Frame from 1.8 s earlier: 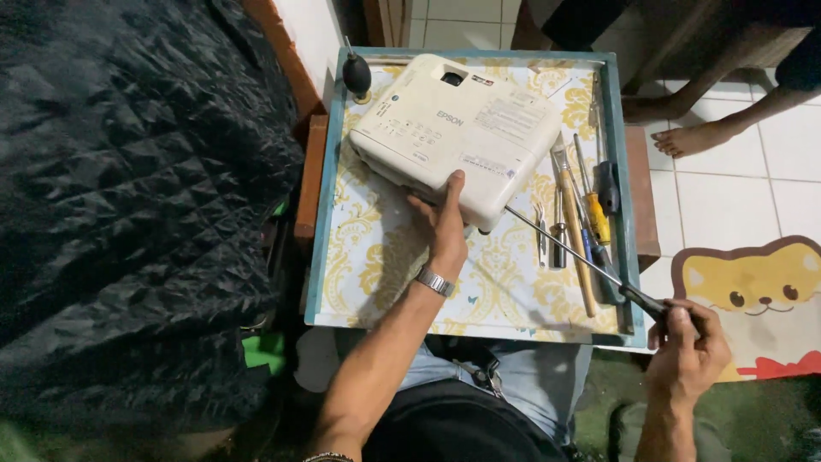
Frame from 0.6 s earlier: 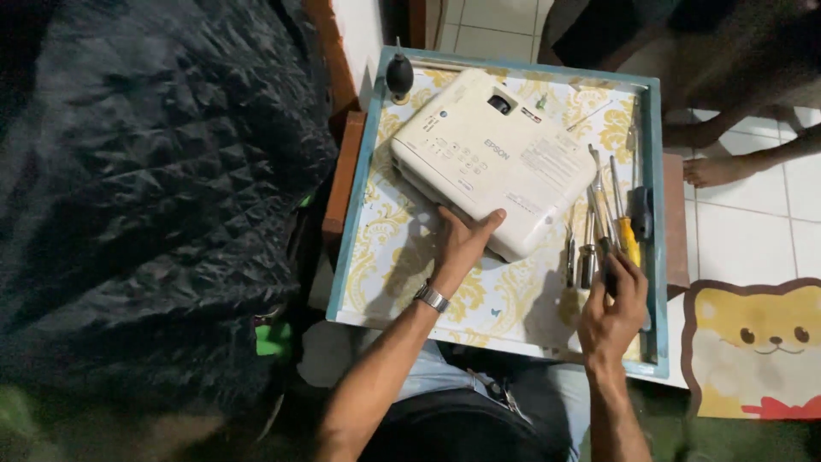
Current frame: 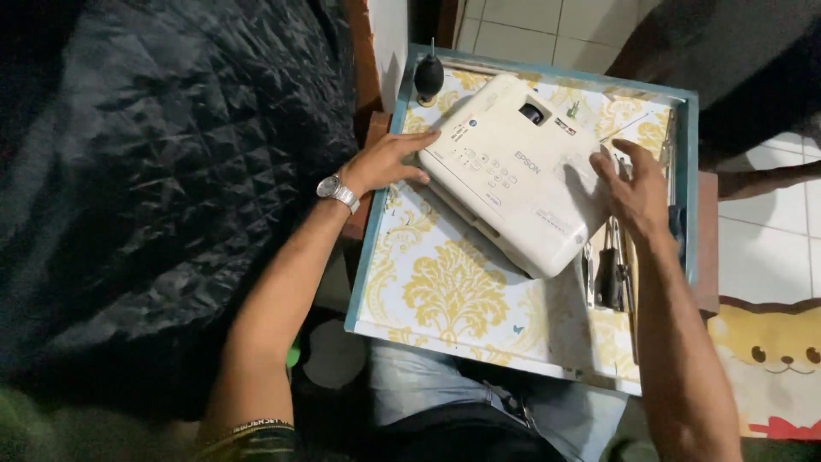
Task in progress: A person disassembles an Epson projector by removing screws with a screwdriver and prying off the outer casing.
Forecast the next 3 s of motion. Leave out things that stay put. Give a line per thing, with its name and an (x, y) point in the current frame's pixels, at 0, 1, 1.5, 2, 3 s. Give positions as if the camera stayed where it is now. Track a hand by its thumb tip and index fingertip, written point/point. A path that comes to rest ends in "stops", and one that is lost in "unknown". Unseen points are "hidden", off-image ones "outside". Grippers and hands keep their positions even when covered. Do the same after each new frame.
white Epson projector: (516, 172) (524, 170) (560, 173) (569, 145) (568, 138)
left hand: (430, 175)/(440, 132) (430, 183)/(442, 120) (469, 130)/(457, 106) (485, 160)/(453, 88) (503, 150)/(482, 76)
right hand: (595, 162)/(613, 148) (575, 219)/(605, 206) (660, 186)/(656, 157) (676, 116)/(668, 145) (678, 103)/(679, 124)

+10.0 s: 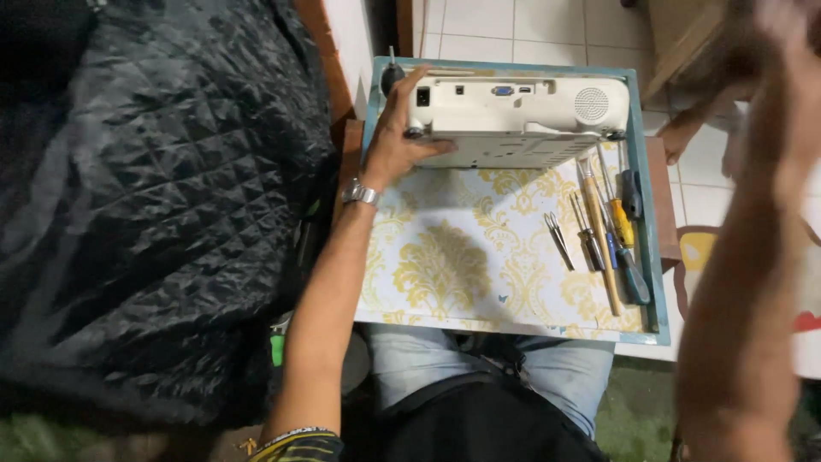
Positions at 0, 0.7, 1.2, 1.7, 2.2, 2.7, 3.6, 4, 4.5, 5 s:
white Epson projector: (516, 121) (513, 110) (530, 116) (479, 198) (476, 210) (475, 211) (477, 206) (466, 208) (458, 209) (495, 190)
long black-handled screwdriver: hidden (577, 201) (557, 141) stops
left hand: (454, 145)/(423, 70) (461, 113)/(438, 61) (482, 112)/(457, 61) (425, 143)/(399, 124) (428, 156)/(402, 155) (428, 157)/(393, 153) (440, 163)/(425, 133) (360, 193)/(361, 185) (388, 218)/(388, 214) (442, 207)/(414, 184)
right hand: (752, 58)/(776, 88) (575, 232)/(575, 217) (576, 183)/(609, 158) (542, 155)/(559, 154) (535, 167)/(559, 179) (532, 164)/(560, 179) (533, 163)/(560, 175) (494, 155)/(507, 132) (424, 169)/(451, 151) (487, 147)/(505, 135)

